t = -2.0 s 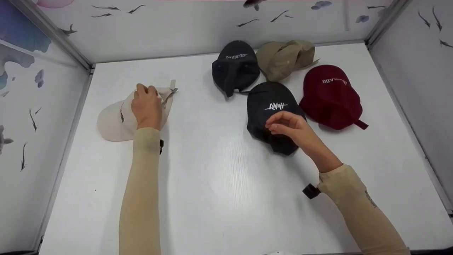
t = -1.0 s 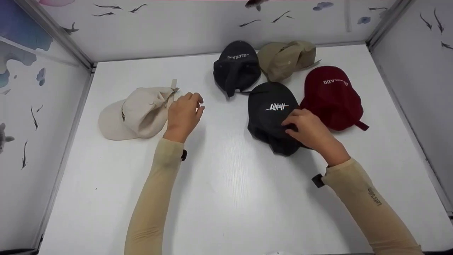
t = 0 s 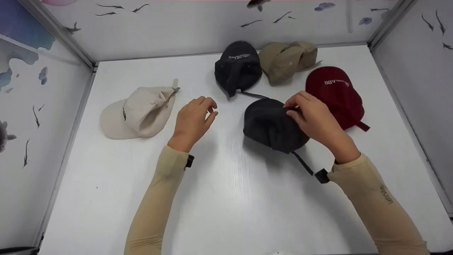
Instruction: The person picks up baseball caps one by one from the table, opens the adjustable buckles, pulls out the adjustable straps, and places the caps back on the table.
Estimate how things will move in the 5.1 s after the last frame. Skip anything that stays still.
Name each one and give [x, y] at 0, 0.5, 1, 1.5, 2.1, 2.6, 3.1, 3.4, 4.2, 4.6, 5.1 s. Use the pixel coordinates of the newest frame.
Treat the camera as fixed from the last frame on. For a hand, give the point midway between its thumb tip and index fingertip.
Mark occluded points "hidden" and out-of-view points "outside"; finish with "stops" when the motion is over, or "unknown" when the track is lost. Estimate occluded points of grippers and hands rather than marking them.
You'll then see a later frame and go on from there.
black cap with white graffiti logo: [275, 125] [268, 131] [265, 132] [264, 130] [262, 122] [257, 113] [253, 115] [253, 117] [255, 123] stops
left hand: [219, 112] [246, 132] [254, 137] [250, 135] [249, 125] [243, 118] stops
right hand: [290, 111] [280, 112] [276, 112] [277, 110] [282, 103] [282, 111] [276, 120] [275, 123] stops

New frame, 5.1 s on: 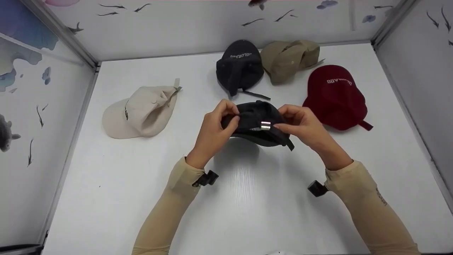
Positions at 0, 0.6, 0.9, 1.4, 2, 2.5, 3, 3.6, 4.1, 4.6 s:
left hand: [242, 116] [260, 126] [262, 126] [260, 127] [260, 126] [258, 125] [257, 125] [252, 125] [246, 114] [246, 122]

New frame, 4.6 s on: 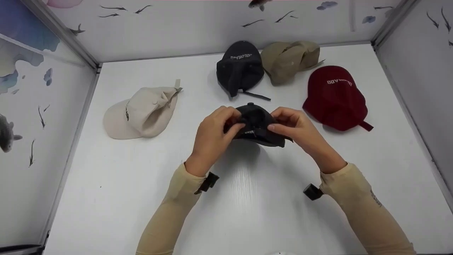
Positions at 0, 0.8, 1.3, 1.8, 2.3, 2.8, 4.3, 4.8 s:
right hand: [271, 127] [272, 121] [272, 122] [273, 122] stops

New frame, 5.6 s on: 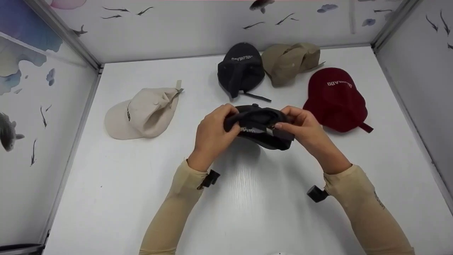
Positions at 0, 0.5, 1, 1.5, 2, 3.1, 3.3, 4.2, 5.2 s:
black cap with white graffiti logo: [258, 127] [258, 126] [257, 127] [256, 127] [255, 130] [249, 142] [249, 142] [250, 145] [251, 137]
left hand: [240, 121] [235, 119] [232, 118] [230, 118] [242, 118] [254, 123] [255, 123] [255, 126] [244, 126]
right hand: [278, 124] [282, 124] [281, 124] [283, 125] [282, 125] [279, 130] [280, 130] [278, 127] [266, 134]

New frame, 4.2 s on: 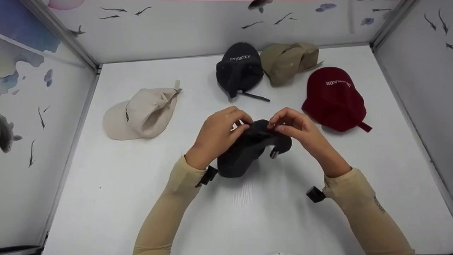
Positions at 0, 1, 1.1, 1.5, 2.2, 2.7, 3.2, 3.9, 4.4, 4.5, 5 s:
black cap with white graffiti logo: [248, 145] [249, 137] [250, 134] [253, 129] stops
dark gray Colorado cap: [239, 68] [239, 68] [239, 68] [239, 68] [239, 68] [239, 68] [239, 68] [235, 73] [235, 77] [236, 81] [238, 104]
left hand: [254, 126] [243, 127] [239, 127] [233, 130] [232, 133] [230, 136] [226, 140] [227, 140] [229, 136] [230, 133] [235, 127]
right hand: [276, 127] [265, 134] [267, 134] [274, 130] [268, 104] [247, 70] [237, 70] [246, 64] [250, 53] [252, 57] [251, 77]

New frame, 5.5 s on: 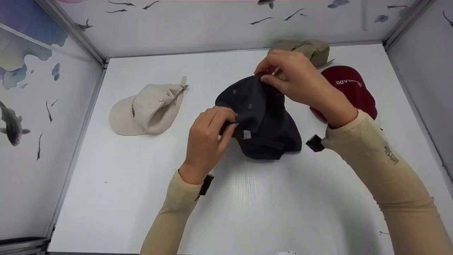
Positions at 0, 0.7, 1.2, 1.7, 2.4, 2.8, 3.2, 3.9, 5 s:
left hand: [239, 120] [244, 116] [244, 112] [242, 111] [240, 108] [244, 111] [247, 109] [247, 113] [259, 122]
right hand: [262, 77] [273, 93] [264, 129] [256, 126] [266, 128] [266, 127] [264, 129] [266, 126] [268, 123]

